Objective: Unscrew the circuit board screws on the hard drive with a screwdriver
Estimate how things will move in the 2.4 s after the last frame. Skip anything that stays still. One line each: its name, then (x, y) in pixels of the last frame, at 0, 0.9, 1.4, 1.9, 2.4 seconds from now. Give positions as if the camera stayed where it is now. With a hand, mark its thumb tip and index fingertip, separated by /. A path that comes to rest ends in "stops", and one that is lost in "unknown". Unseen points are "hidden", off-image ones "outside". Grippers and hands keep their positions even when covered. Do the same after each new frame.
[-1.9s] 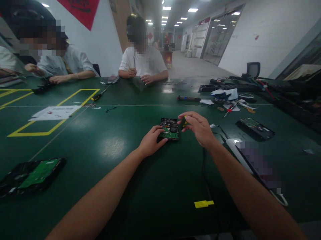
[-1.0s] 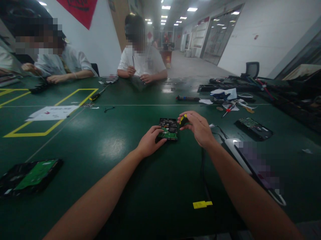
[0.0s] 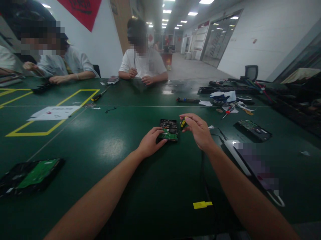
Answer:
left hand: (166, 140)/(165, 132) (166, 141)/(165, 130) (166, 141)/(165, 131) (173, 134)/(171, 123) (184, 124)/(187, 117)

